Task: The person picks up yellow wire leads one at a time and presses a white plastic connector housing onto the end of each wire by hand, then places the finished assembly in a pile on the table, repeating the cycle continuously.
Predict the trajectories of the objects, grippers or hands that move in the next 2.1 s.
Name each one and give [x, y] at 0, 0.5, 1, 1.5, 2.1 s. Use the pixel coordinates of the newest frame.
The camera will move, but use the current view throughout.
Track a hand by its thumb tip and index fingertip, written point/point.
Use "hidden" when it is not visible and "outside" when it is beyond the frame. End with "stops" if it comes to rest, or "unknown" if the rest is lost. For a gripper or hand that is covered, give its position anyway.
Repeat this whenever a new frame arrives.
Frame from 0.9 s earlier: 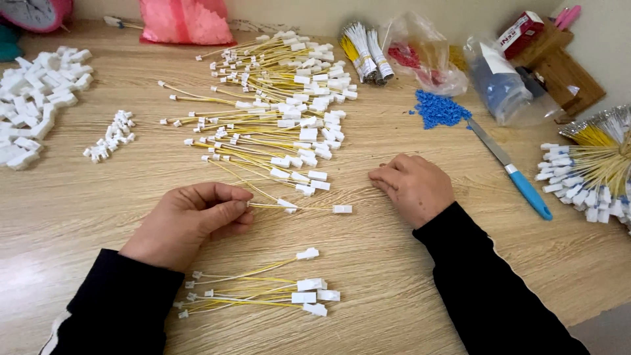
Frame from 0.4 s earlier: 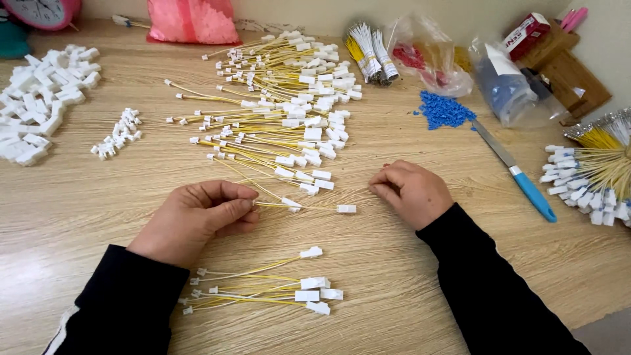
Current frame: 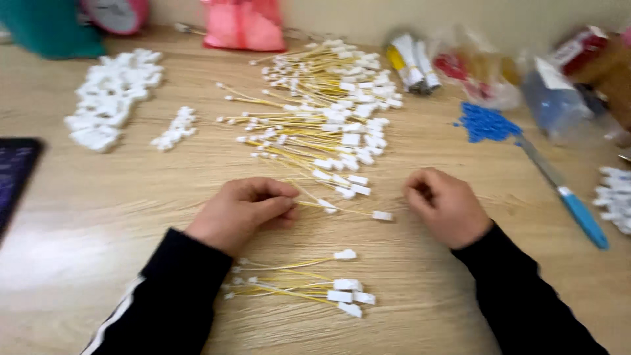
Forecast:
yellow wire lead with white connector: [342, 210] [317, 203] [309, 197] [311, 196] [309, 202]
left hand: [290, 203]/[295, 195] [294, 201]/[299, 192] [296, 197]/[298, 185] [301, 193]/[303, 186] [300, 190]/[303, 192]
right hand: [408, 191]/[408, 188] [324, 202]/[322, 191] [312, 191]/[309, 180] [304, 180]/[297, 176] [301, 188]/[298, 185]

